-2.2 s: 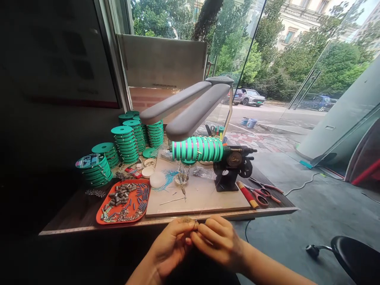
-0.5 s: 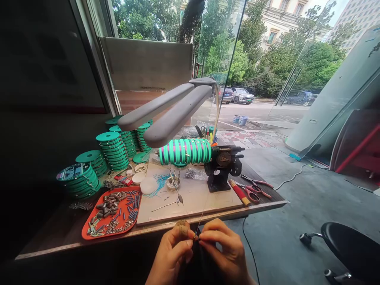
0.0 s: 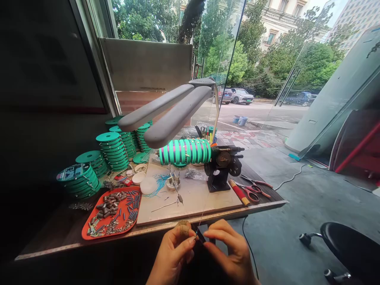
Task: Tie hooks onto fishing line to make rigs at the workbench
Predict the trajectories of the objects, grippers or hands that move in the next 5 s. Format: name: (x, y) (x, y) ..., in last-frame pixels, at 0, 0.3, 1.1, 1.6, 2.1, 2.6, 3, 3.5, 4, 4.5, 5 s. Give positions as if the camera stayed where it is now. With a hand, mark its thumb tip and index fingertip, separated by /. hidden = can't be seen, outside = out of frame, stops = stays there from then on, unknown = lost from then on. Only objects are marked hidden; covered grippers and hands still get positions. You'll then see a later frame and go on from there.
fishing line rig with small metal fittings: (197, 237) (198, 235) (196, 231) (196, 233) (193, 235) (191, 234) (194, 234) (195, 232) (193, 224) (155, 219) (154, 214)
thin metal rigging needle: (164, 207) (164, 207) (164, 207) (164, 207) (164, 207) (164, 207) (164, 207) (164, 207) (164, 207) (157, 216) (156, 226)
left hand: (198, 237)/(195, 235) (199, 236)/(196, 237) (196, 237)/(193, 239) (196, 237)/(194, 239) (195, 243)/(194, 236) (196, 239)/(193, 235) (196, 237)/(195, 234) (197, 237)/(194, 236) (194, 224)/(189, 231) (160, 224)/(151, 229) (156, 210)/(156, 213)
right hand: (209, 239)/(205, 237) (203, 233)/(199, 235) (200, 237)/(195, 236) (198, 229)/(195, 232) (194, 229)/(192, 232) (194, 235)/(188, 238) (198, 243)/(193, 246) (208, 215)/(207, 225) (203, 214)/(203, 222) (164, 220)/(160, 214) (166, 224)/(166, 226)

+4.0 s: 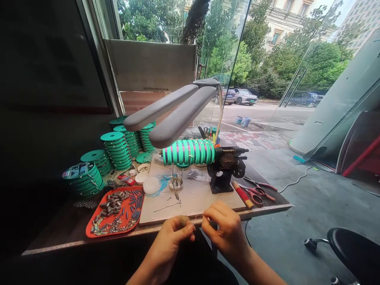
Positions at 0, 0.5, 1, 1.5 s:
fishing line rig with small metal fittings: (196, 225) (158, 218) (157, 214) (170, 232)
thin metal rigging needle: (166, 207) (160, 215) (157, 226) (169, 234)
left hand: (198, 225)/(192, 232) (164, 224)/(154, 229) (159, 209)/(159, 213) (165, 226)/(169, 226)
right hand: (207, 215)/(206, 223) (167, 220)/(162, 214) (169, 224)/(168, 226) (179, 236)/(172, 236)

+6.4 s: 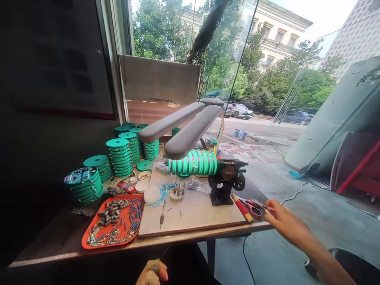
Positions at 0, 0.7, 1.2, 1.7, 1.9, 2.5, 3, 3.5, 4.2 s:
red and yellow cylindrical tool: (243, 209) (240, 209) (165, 222) (154, 234) (151, 234) (248, 204) (240, 211) stops
pink-handled scissors: (255, 207) (255, 207) (255, 207) (255, 207) (255, 207) (250, 203) (249, 201) (232, 224) outside
right hand: (265, 213)/(265, 209) (237, 215)/(231, 204) (170, 232)/(161, 228) (146, 214)/(160, 221) (145, 214)/(158, 218) (251, 212)/(243, 197) (254, 204)/(255, 205) unknown

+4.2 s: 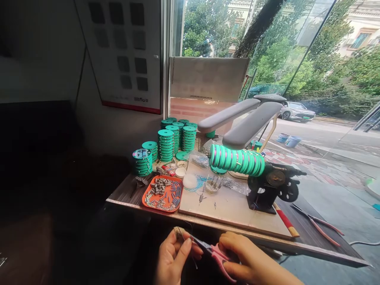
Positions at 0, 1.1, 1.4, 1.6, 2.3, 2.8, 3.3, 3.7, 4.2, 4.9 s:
fishing line rig with small metal fittings: (191, 244) hidden hidden hidden (205, 202) (206, 197) (207, 197) (209, 193) (210, 190) (204, 215)
thin metal rigging needle: (194, 260) hidden hidden (202, 196) (201, 189) stops
pink-handled scissors: (216, 254) (287, 228) (304, 222) stops
right hand: (224, 268)/(225, 263) (273, 219)/(270, 218) unknown

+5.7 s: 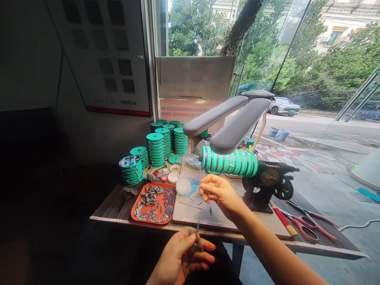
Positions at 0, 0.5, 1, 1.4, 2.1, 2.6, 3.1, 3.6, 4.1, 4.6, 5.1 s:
fishing line rig with small metal fittings: (198, 229) (201, 205) (201, 200) (199, 227) (199, 238) (198, 239) (199, 201) (201, 207) (201, 220) (200, 219) (195, 218)
left hand: (198, 232)/(202, 241) (205, 191)/(205, 189) (209, 189)/(205, 197) (206, 208)/(202, 215) (204, 214)/(203, 222) (204, 215)/(204, 225) (203, 184)/(207, 188) (205, 187)/(204, 195) (204, 204)/(204, 212) (203, 205)/(206, 211) (202, 199)/(194, 193)
right hand: (199, 185)/(202, 185) (199, 183)/(202, 184) (201, 181)/(201, 184) (203, 179)/(202, 181) (203, 179)/(201, 181) (203, 179)/(201, 180) (201, 181)/(203, 186) (197, 186)/(200, 190) (199, 191)/(203, 192) (198, 202)/(201, 205) (207, 177)/(207, 178)

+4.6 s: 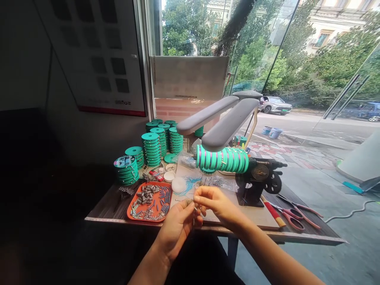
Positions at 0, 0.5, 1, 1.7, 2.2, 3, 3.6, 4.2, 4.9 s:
fishing line rig with small metal fittings: (194, 215) (190, 214) (198, 188) (195, 216) (194, 217) (200, 196) (195, 209) (195, 211) (195, 204)
left hand: (197, 201)/(200, 207) (196, 196)/(190, 191) (197, 195)/(197, 186) (201, 221)/(204, 235) (201, 231)/(204, 247) (206, 199)/(207, 201) (203, 218)/(200, 229) (200, 222)/(200, 232) (198, 206)/(195, 197)
right hand: (192, 198)/(196, 202) (202, 175)/(202, 176) (201, 177)/(200, 183) (203, 184)/(201, 189) (203, 179)/(201, 184) (201, 179)/(201, 185) (200, 181)/(201, 187) (200, 181)/(201, 186) (200, 177)/(203, 183)

